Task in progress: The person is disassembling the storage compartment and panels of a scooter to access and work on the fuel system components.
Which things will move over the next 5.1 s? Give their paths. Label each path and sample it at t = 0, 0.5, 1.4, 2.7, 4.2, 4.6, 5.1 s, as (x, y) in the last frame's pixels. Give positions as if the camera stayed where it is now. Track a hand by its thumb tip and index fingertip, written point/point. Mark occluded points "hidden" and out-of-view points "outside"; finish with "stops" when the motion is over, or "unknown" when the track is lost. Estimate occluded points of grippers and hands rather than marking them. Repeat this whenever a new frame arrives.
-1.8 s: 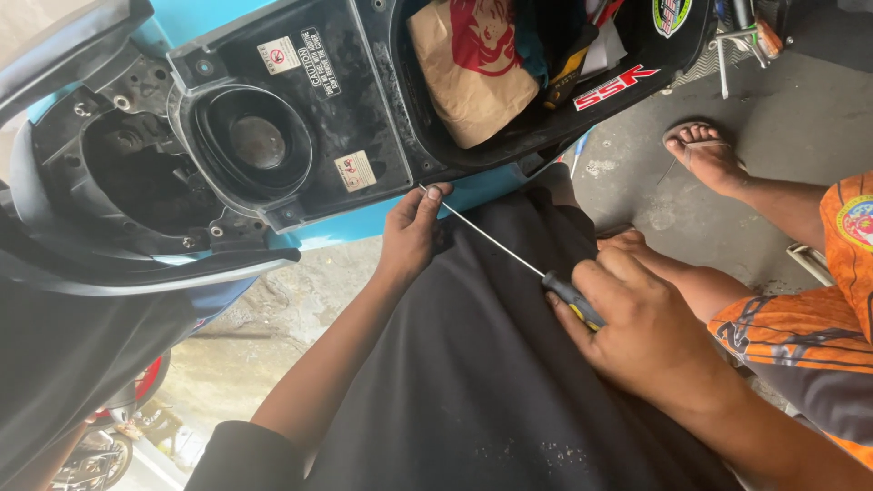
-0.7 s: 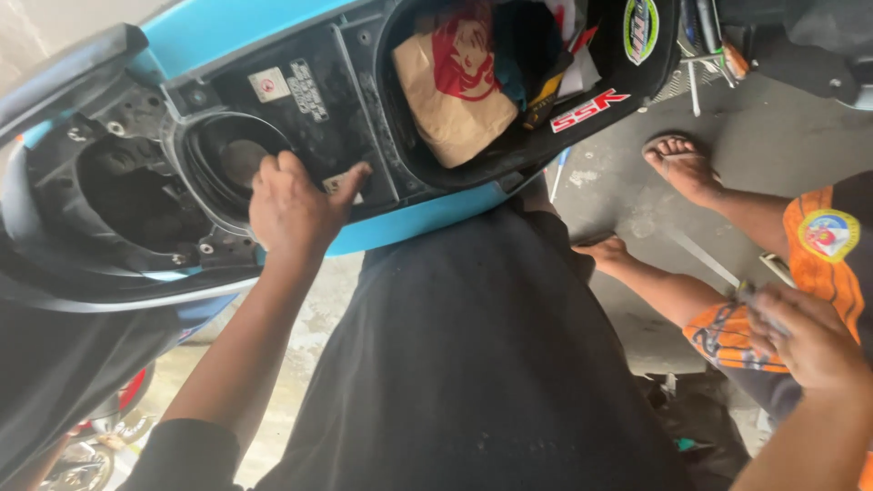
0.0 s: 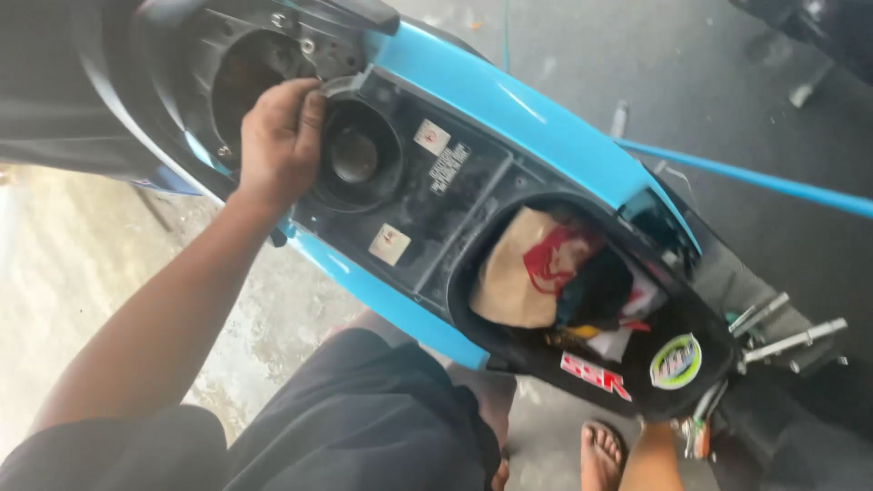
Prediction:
long thin screwdriver with black and yellow handle: (667, 470) (701, 412) hidden hidden (728, 358) stops
black plastic fuel tank cover panel with warning stickers: (402, 191) (402, 191) (366, 177) (411, 182) stops
left hand: (316, 97)/(318, 84) (324, 94)/(331, 87) (340, 99)/(352, 105) (341, 160)/(317, 139) (473, 325)/(466, 347) (470, 387)/(453, 403) (504, 272)/(516, 295)
right hand: (577, 379)/(580, 388) (712, 410)/(708, 431) (362, 84)/(353, 55) (454, 260)/(470, 233) (634, 408)/(638, 415) (716, 410)/(720, 409) (601, 329)/(626, 333)

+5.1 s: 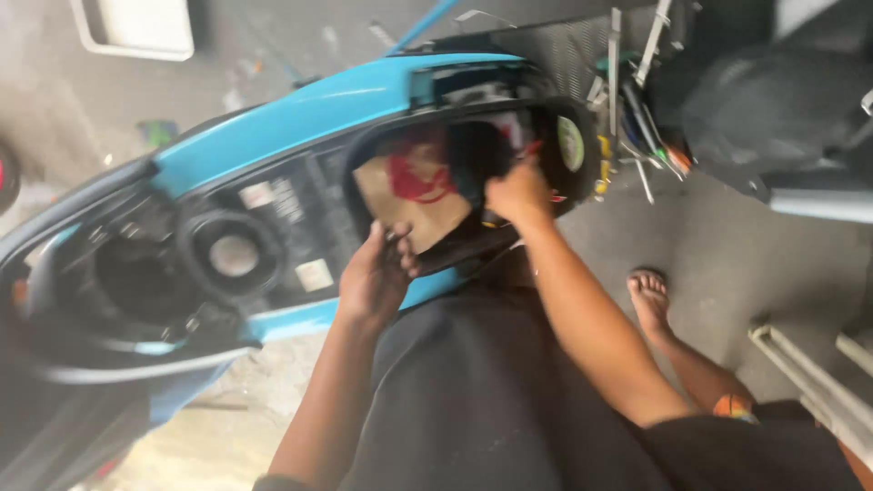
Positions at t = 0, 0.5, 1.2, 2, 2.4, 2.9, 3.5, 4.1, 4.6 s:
nut driver with grey and yellow handle: (496, 207) (422, 266) (404, 154) (368, 153) (338, 153) (361, 140) (368, 130) (321, 137) (327, 143)
left hand: (380, 225)/(407, 228) (355, 213)/(382, 212) (385, 150)/(400, 131) (347, 130)/(372, 148) (313, 125)/(369, 140) (339, 121)/(386, 126) (391, 220)/(393, 221) (348, 212)/(342, 189) (356, 220)/(345, 185)
right hand: (498, 183)/(520, 165) (395, 291)/(378, 254) (362, 197)/(362, 170) (357, 198)/(325, 145) (320, 185)/(299, 156) (354, 194)/(316, 105) (336, 132)/(387, 96) (324, 157)/(308, 123) (325, 165)/(319, 123)

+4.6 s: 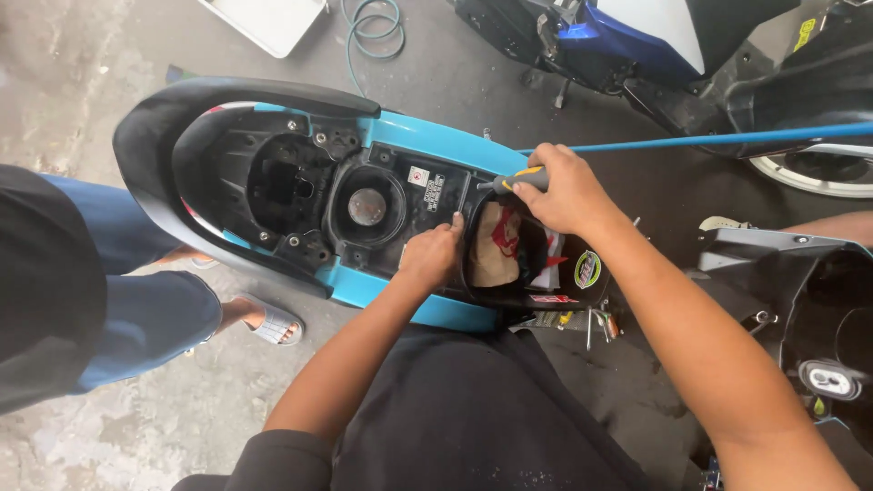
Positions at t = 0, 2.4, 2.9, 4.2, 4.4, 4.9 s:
nut driver with grey and yellow handle: (518, 180) hidden (566, 421) (562, 416) (561, 405) (576, 402)
left hand: (458, 244)/(457, 216) (447, 194)/(447, 196) (454, 197)/(464, 188) (455, 202)/(449, 183) (443, 207)/(452, 188) (449, 207)/(457, 184)

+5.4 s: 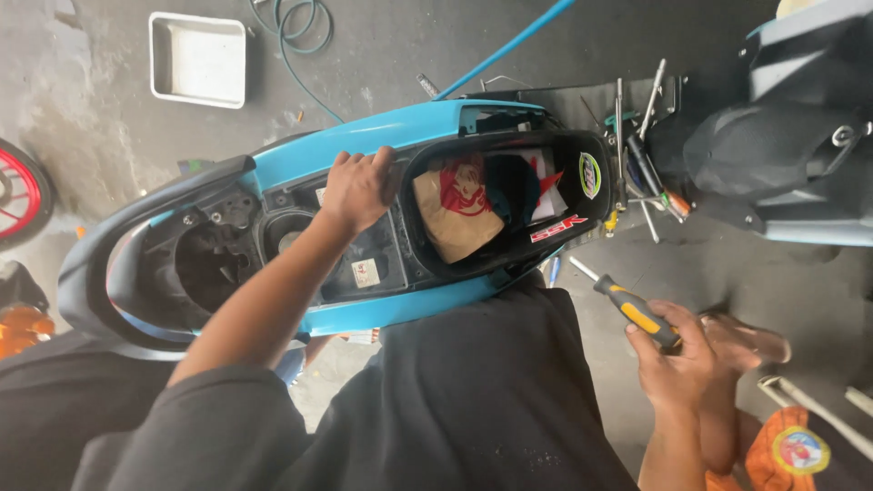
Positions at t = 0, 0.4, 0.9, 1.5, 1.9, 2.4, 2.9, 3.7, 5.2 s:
nut driver with grey and yellow handle: (628, 304) (461, 180) (386, 168) (394, 167) (411, 163) (408, 163) (413, 165) (420, 166) (393, 152)
left hand: (398, 168)/(386, 166) (394, 182)/(396, 161) (406, 192)/(404, 176) (409, 232)/(423, 229) (415, 165)/(435, 171) (403, 142)/(416, 154) (398, 146)/(418, 156) (401, 145)/(435, 152) (413, 172)/(393, 145)
right hand: (634, 324)/(651, 305) (480, 199)/(481, 167) (406, 178)/(386, 160) (412, 176)/(404, 142) (395, 147)/(419, 154) (389, 181)/(402, 140) (393, 146)/(425, 162) (414, 175)/(410, 151) (414, 173)/(388, 148)

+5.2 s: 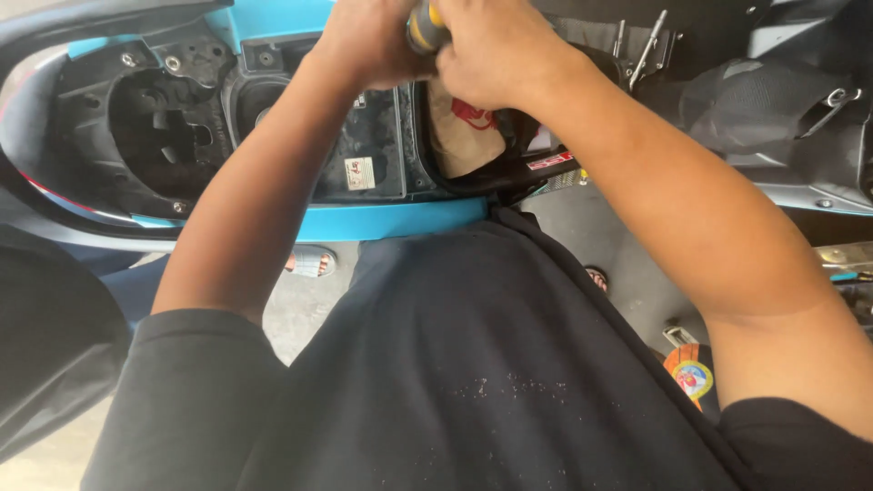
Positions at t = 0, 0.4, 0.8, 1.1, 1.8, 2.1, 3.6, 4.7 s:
nut driver with grey and yellow handle: (426, 27) (436, 35) (444, 57) (438, 63) (440, 46) (442, 46) (446, 50) (462, 45)
left hand: (434, 65)/(418, 25) (441, 57)/(438, 24) (403, 62)/(412, 43) (402, 61)/(404, 42) (421, 69)/(400, 50) (423, 69)/(402, 44) (401, 65)/(407, 50) (400, 63)/(390, 56)
right hand: (459, 52)/(430, 14) (460, 56)/(432, 27) (481, 76)/(449, 54) (466, 86)/(456, 55) (468, 67)/(471, 34) (459, 5)/outside (484, 61)/(457, 41) (490, 53)/(497, 11)

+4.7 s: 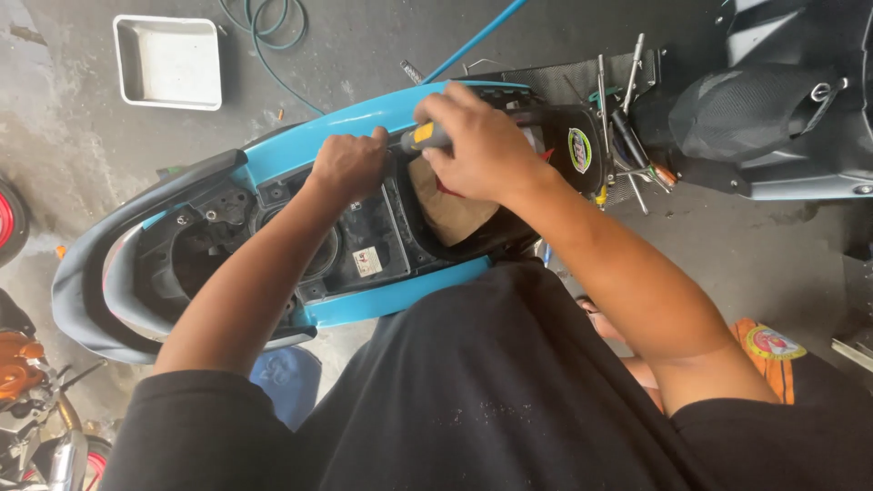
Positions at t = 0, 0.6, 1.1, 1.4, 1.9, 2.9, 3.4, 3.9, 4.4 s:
nut driver with grey and yellow handle: (420, 136) (557, 166) (591, 192) (594, 204) (386, 218) (371, 231) (420, 257) (427, 245) (435, 233)
black plastic fuel tank cover panel with warning stickers: (351, 229) (351, 229) (351, 229) (351, 229) (340, 222) (255, 256) (189, 287) (195, 332) (225, 345)
left hand: (382, 156)/(372, 152) (387, 166)/(384, 154) (222, 224)/(249, 227) (242, 274)/(242, 282) (282, 253)/(263, 266) (188, 286)/(168, 306) (124, 350)/(114, 377) (131, 384)/(133, 403) (175, 375)/(176, 383)
right hand: (430, 150)/(427, 119) (572, 168)/(583, 149) (627, 178)/(621, 164) (580, 177)/(573, 175) (376, 241)/(379, 216) (350, 248)/(365, 171) (399, 269)/(401, 241) (366, 195)/(363, 151) (406, 241)/(425, 207)

